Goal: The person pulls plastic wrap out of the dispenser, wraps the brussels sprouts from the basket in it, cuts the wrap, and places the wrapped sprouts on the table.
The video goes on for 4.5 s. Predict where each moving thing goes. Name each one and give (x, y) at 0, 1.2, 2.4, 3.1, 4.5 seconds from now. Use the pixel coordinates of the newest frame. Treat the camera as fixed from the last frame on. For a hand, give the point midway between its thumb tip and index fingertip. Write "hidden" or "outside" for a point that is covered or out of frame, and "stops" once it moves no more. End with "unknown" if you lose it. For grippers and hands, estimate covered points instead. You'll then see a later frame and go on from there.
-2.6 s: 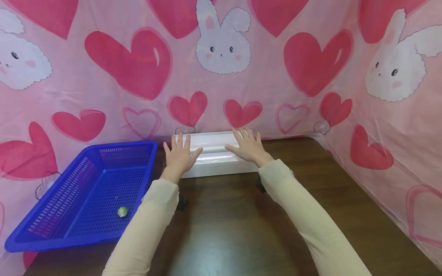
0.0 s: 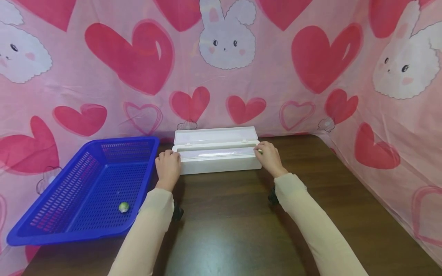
clear plastic wrap sheet: (217, 154) (218, 147) (217, 141) (217, 141) (218, 173)
left hand: (177, 156) (172, 144) (168, 136) (164, 133) (156, 185)
right hand: (255, 151) (258, 137) (261, 130) (267, 127) (278, 184)

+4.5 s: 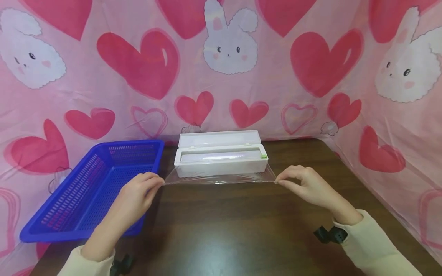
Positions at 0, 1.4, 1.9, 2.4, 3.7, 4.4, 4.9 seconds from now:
clear plastic wrap sheet: (220, 174) (224, 198) (223, 200) stops
left hand: (160, 185) (172, 230) (176, 231) (176, 234) (185, 225) (185, 222) (182, 207)
right hand: (280, 186) (274, 225) (270, 224) (269, 226) (265, 220) stops

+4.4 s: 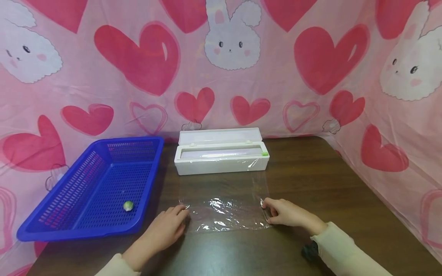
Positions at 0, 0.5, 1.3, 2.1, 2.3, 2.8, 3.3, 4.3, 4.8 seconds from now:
brussels sprout: (128, 206) (128, 206) (128, 206) (128, 206) (129, 207) (129, 209) (134, 199) (209, 189) (227, 207)
left hand: (185, 221) (183, 207) (126, 189) (128, 199) (126, 203) (124, 209) (130, 196) (208, 187) (227, 206)

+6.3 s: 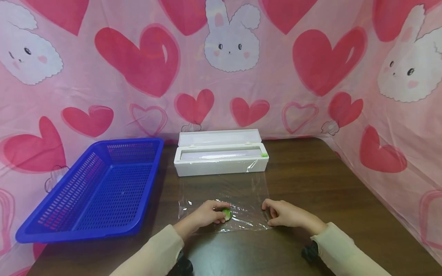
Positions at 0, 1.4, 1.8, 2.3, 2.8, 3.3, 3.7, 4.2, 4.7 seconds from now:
left hand: (229, 213) (187, 238) (182, 234) (184, 221) (183, 213) (183, 209) (184, 208) (184, 207) (187, 212)
right hand: (267, 219) (271, 231) (271, 228) (270, 217) (269, 208) (268, 203) (267, 202) (266, 204) (264, 206)

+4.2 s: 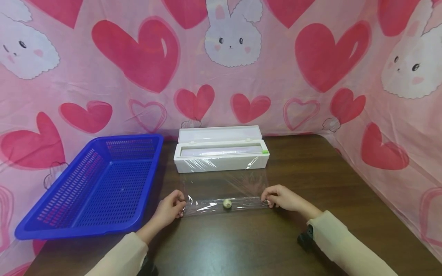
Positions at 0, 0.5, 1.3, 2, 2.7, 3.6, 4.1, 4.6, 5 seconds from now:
brussels sprout: (227, 204) (227, 204) (227, 204) (228, 205) (227, 203) (225, 197) (225, 195) (225, 192) (225, 190)
clear plastic wrap sheet: (224, 190) (224, 190) (224, 190) (224, 189) (224, 185) (223, 180) (223, 179) stops
left hand: (184, 204) (188, 209) (185, 211) (223, 212) (225, 206) (220, 198) (220, 199) (217, 195) (219, 190)
right hand: (266, 202) (264, 203) (270, 207) (235, 209) (230, 209) (229, 196) (228, 198) (230, 193) (231, 191)

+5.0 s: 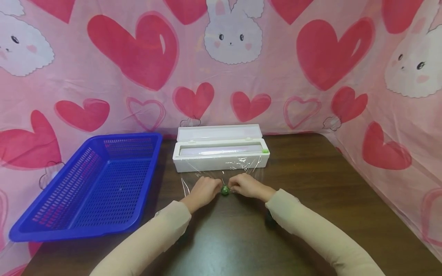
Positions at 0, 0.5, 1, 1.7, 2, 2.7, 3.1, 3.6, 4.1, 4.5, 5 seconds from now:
clear plastic wrap sheet: (223, 176) (223, 173) (222, 173) (223, 171) (223, 171) (223, 171) (222, 173) (233, 177) stops
left hand: (219, 190) (221, 193) (216, 188) (218, 186) (219, 185) (218, 184) (211, 190) (214, 179) (247, 158) (263, 152) (266, 151)
right hand: (231, 191) (230, 194) (229, 189) (229, 185) (228, 186) (229, 185) (233, 187) (236, 178) (259, 151) (261, 153) (262, 153)

